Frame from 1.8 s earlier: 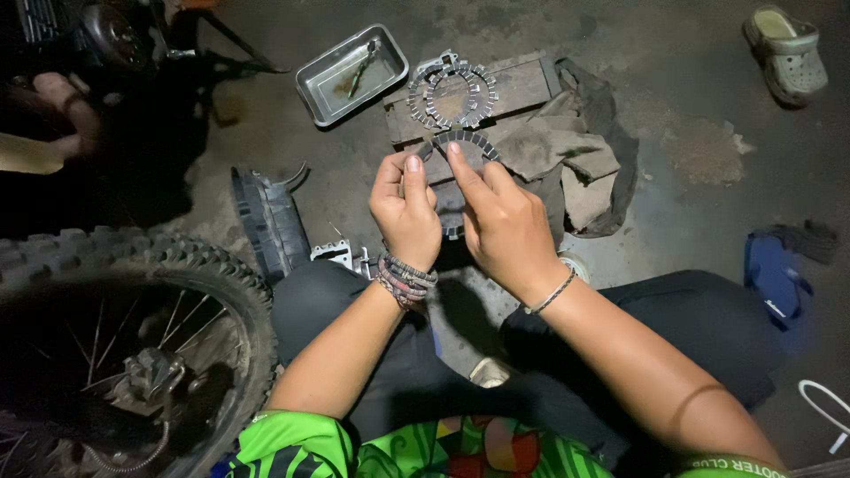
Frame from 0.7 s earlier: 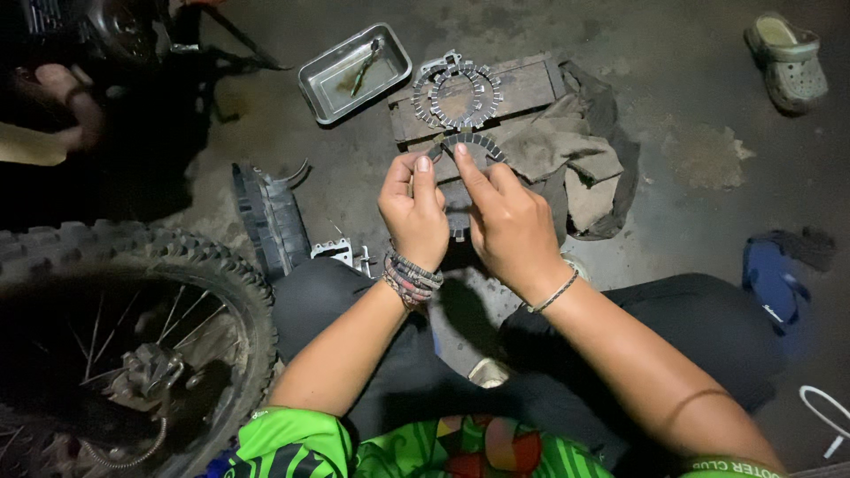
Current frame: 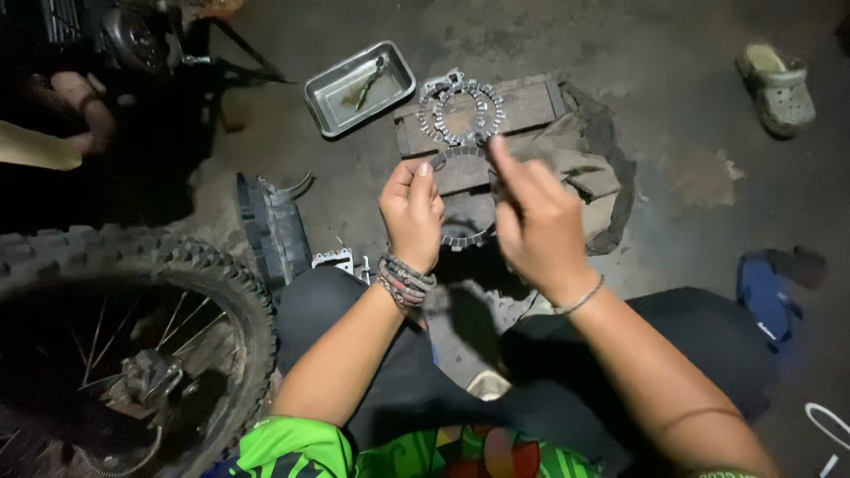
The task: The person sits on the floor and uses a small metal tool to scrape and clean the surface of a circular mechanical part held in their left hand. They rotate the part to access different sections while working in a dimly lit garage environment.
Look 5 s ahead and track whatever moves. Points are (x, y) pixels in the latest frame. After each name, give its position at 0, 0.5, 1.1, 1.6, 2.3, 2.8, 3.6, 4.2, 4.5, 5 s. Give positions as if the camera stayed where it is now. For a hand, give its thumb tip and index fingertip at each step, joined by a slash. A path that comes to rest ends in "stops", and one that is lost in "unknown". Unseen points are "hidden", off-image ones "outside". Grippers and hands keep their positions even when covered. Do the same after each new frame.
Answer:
dark clutch friction plate ring: (464, 198) (470, 213) (466, 229) (467, 235) (495, 143) (484, 164) (462, 159) (440, 148) stops
thin metal hacksaw blade: hidden (594, 178) (618, 175) (611, 190) (573, 184) (572, 199) (551, 207) (564, 199) (558, 209) (571, 228)
left hand: (423, 166)/(435, 173) (428, 164)/(448, 168) (453, 179)/(456, 193) (456, 182)/(457, 197) (475, 186)/(472, 178) (473, 199)/(468, 205) (489, 192)/(500, 209) (464, 180)/(486, 190) (477, 188)/(484, 195) (476, 190)/(481, 205)
right hand: (514, 196)/(495, 144) (570, 158)/(563, 110) (547, 187)/(516, 174) (548, 178)/(524, 157) (546, 165)/(541, 159) (545, 166)/(537, 163) (535, 172)/(517, 168) (554, 174)/(520, 177) (522, 187)/(526, 206) (514, 197)/(506, 205)

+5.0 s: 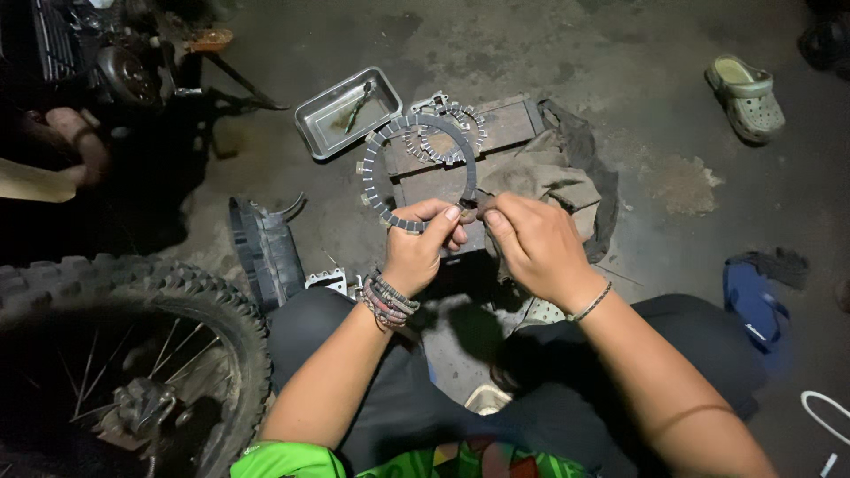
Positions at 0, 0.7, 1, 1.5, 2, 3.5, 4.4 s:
dark clutch friction plate ring: (420, 171) (419, 174) (429, 178) (405, 169) (414, 176) (400, 167) (418, 178)
left hand: (459, 207)/(466, 221) (460, 206)/(467, 220) (470, 210)/(475, 227) (449, 205)/(459, 217) (456, 210)/(463, 224) (442, 202)/(453, 213) (457, 211)/(464, 228)
right hand: (495, 213)/(489, 220) (489, 209)/(508, 229) (488, 207)/(507, 231) (496, 212)/(510, 233) (489, 215)/(510, 234) (496, 208)/(510, 232) (485, 214)/(502, 234)

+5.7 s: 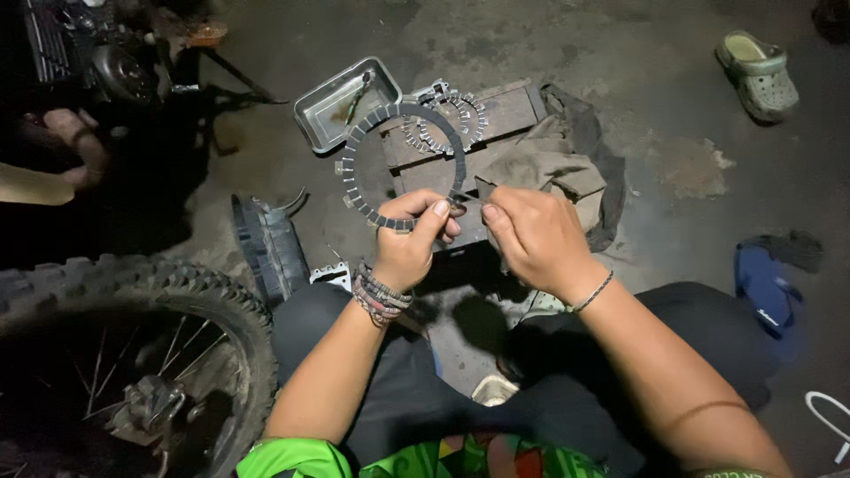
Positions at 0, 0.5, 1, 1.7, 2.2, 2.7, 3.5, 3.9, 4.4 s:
dark clutch friction plate ring: (404, 166) (412, 175) (417, 178) (397, 166) (409, 173) (403, 171) (399, 163) (411, 168) (410, 173)
left hand: (447, 201)/(459, 214) (460, 206)/(468, 224) (461, 208)/(467, 233) (444, 202)/(454, 216) (450, 204)/(457, 226) (447, 198)/(454, 223) (441, 195)/(449, 214) (450, 203)/(455, 223) (453, 205)/(457, 233)

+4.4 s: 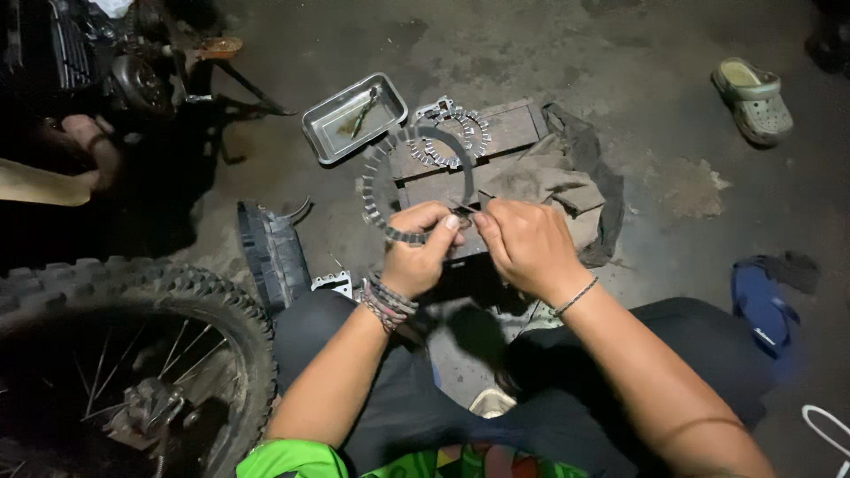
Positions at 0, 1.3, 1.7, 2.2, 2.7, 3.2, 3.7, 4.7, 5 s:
dark clutch friction plate ring: (417, 183) (407, 176) (415, 180) (418, 179) (371, 162) (399, 167) (422, 173) (438, 185) (390, 165)
thin metal hacksaw blade: (545, 240) (549, 243) (555, 249) (553, 239) (585, 235) (560, 242) (552, 243) (551, 247) (570, 240)
left hand: (457, 215)/(461, 242) (449, 207)/(455, 225) (457, 209)/(461, 231) (456, 209)/(460, 230) (412, 188)/(426, 201) (437, 197)/(448, 212) (459, 211)/(466, 225) (473, 216)/(476, 234) (431, 198)/(439, 213)
right hand: (481, 216)/(497, 235) (490, 218)/(506, 240) (490, 218)/(508, 242) (486, 210)/(508, 233) (513, 194)/(534, 224) (502, 202)/(526, 235) (494, 215)/(508, 237) (482, 213)/(498, 239) (502, 203)/(524, 231)

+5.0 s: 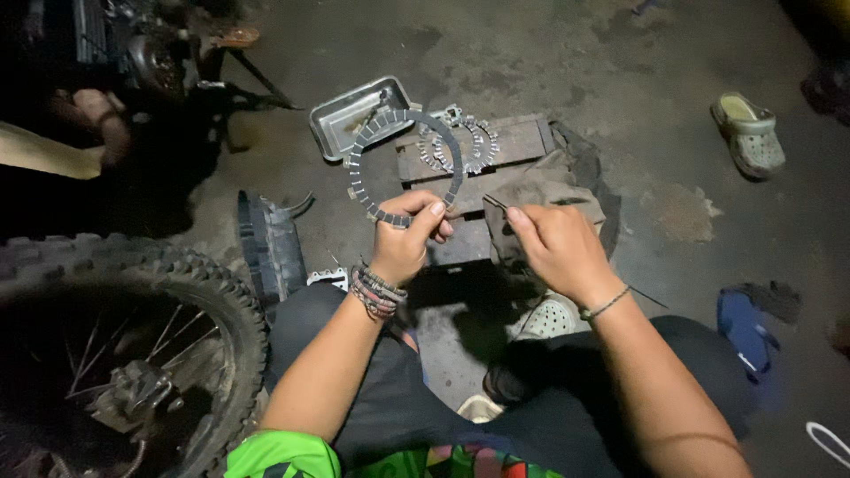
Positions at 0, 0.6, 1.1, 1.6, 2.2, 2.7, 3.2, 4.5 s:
dark clutch friction plate ring: (405, 166) (432, 177) (437, 178) (451, 186) (414, 168) (439, 180) (446, 183) (435, 182)
thin metal hacksaw blade: (575, 252) (560, 253) (565, 252) (566, 249) (572, 249) (568, 252) (568, 255) (539, 219)
left hand: (443, 202)/(448, 216) (467, 216)/(471, 233) (467, 215)/(471, 233) (480, 223)/(483, 239) (450, 205)/(456, 219) (471, 219)/(473, 237) (474, 221)/(479, 235) (467, 217)/(473, 229)
right hand: (512, 212)/(530, 241) (510, 216)/(526, 246) (508, 217)/(525, 245) (506, 218)/(527, 247) (517, 213)/(537, 248) (512, 219)/(531, 250) (511, 217)/(530, 246) (504, 216)/(518, 227)

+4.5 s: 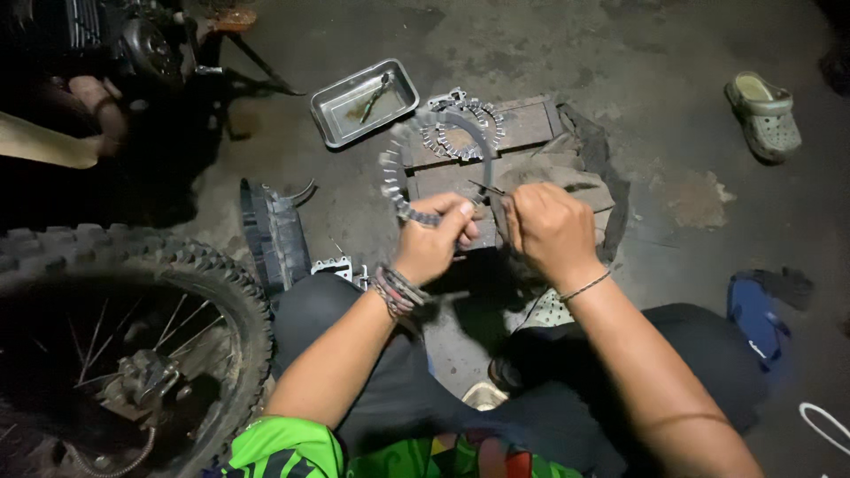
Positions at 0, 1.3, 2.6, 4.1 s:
dark clutch friction plate ring: (437, 169) (426, 164) (394, 151) (428, 163)
thin metal hacksaw blade: (545, 206) (553, 214) (564, 206) (566, 206)
left hand: (470, 204)/(477, 216) (463, 198)/(471, 214) (439, 186)/(446, 202) (467, 195)/(473, 215)
right hand: (508, 203)/(523, 214) (510, 200)/(512, 201) (526, 201)/(512, 182) (512, 188)/(508, 181)

